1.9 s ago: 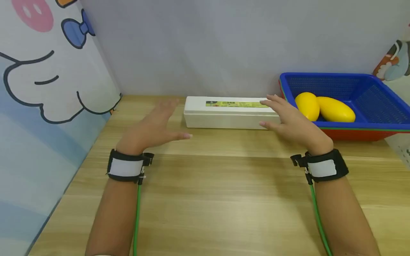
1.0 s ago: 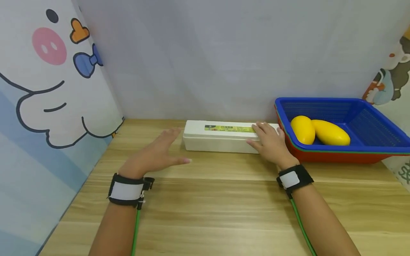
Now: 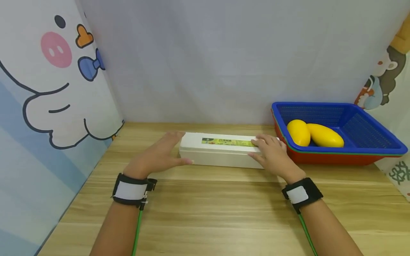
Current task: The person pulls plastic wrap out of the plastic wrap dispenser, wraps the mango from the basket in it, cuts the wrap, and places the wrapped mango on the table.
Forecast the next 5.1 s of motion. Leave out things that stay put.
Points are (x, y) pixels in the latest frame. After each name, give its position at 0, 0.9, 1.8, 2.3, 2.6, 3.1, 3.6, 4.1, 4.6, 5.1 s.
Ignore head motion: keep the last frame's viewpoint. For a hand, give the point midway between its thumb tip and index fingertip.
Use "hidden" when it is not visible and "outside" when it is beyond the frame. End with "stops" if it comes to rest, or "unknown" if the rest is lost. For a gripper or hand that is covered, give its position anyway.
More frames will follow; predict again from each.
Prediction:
white plastic wrap dispenser: (229, 150) (232, 165) (232, 163) (233, 164) (232, 167) stops
left hand: (188, 145) (192, 152) (194, 149) (196, 168) (194, 170) (197, 170) (195, 167) (196, 169) (199, 168) (194, 167)
right hand: (245, 146) (249, 159) (255, 133) (250, 139) (248, 147) (249, 148) (253, 162) (255, 172) (256, 166) (257, 161)

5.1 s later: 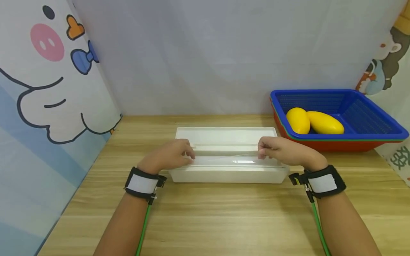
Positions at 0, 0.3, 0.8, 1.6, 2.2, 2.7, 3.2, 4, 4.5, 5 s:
clear plastic wrap sheet: (227, 158) (228, 157) (229, 156) (228, 158) (227, 154) (224, 153) (224, 148) stops
left hand: (193, 159) (194, 161) (197, 161) (196, 154) (190, 153) (184, 150) (185, 141) (186, 138) (188, 136) (186, 134)
right hand: (254, 152) (256, 148) (256, 145) (252, 154) (253, 148) (256, 148) (255, 146) (254, 147) (255, 147) (256, 143)

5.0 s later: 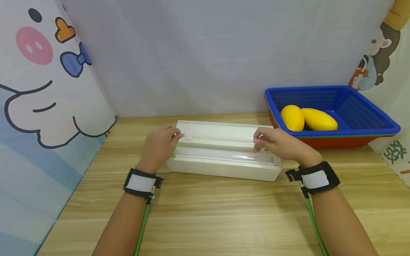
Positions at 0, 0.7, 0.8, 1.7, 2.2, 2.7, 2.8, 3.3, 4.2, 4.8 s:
clear plastic wrap sheet: (219, 146) (220, 143) (220, 143) (219, 139) (220, 135) (220, 135) (220, 135) (221, 136) (223, 137) (224, 137)
left hand: (181, 135) (181, 133) (181, 132) (178, 123) (174, 120) (171, 119) (170, 119) (169, 121) (164, 120) (161, 117)
right hand: (251, 142) (252, 135) (252, 135) (255, 123) (258, 120) (262, 119) (263, 120) (268, 124) (274, 125) (281, 124)

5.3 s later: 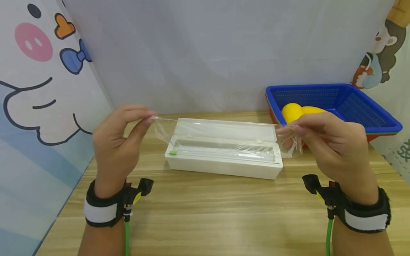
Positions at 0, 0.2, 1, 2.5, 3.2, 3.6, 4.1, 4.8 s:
white plastic wrap dispenser: (224, 154) (224, 154) (224, 154) (224, 156) (223, 148) (222, 143) stops
clear plastic wrap sheet: (223, 138) (222, 140) (218, 194) (216, 203) stops
right hand: (285, 128) (288, 128) (267, 204) (269, 160) (265, 151) (265, 146) (268, 141) (302, 108)

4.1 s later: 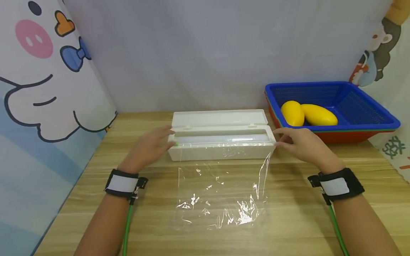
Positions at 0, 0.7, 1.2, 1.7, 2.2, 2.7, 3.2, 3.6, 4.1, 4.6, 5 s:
long yellow mango: (318, 116) (318, 116) (315, 115) (315, 113) (315, 114) (315, 113) (319, 87) (267, 108) (223, 187) (223, 196) (224, 199)
left hand: (175, 137) (182, 137) (183, 137) (184, 138) (183, 140) (182, 142) (182, 144) (181, 143) (191, 151) (195, 156) (215, 187)
right hand: (268, 138) (301, 105) (302, 114) (303, 117) (305, 118) (307, 113) (311, 87) (269, 113) (230, 185) (228, 195) (232, 192)

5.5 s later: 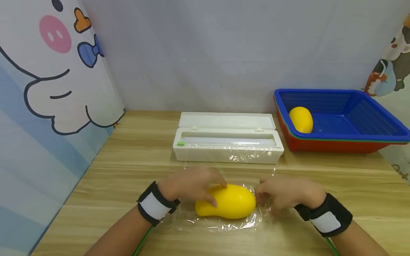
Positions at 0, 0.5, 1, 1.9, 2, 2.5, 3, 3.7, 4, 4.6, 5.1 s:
clear plastic wrap sheet: (224, 195) (224, 195) (222, 196) (220, 191) (220, 191) (220, 188) (221, 183) (222, 177) (222, 176) (219, 172) (227, 166)
long yellow mango: (226, 201) (226, 201) (226, 201) (226, 194) (226, 193) (227, 188) (226, 185) (225, 180) (224, 178) (223, 173) (227, 167)
left hand: (219, 193) (219, 192) (221, 192) (221, 186) (221, 185) (225, 189) (215, 177) (212, 171) (211, 167) (210, 158) (217, 169)
right hand: (260, 207) (264, 217) (264, 215) (244, 179) (243, 178) (243, 174) (244, 174) (251, 165) (247, 166) (229, 170) (233, 163)

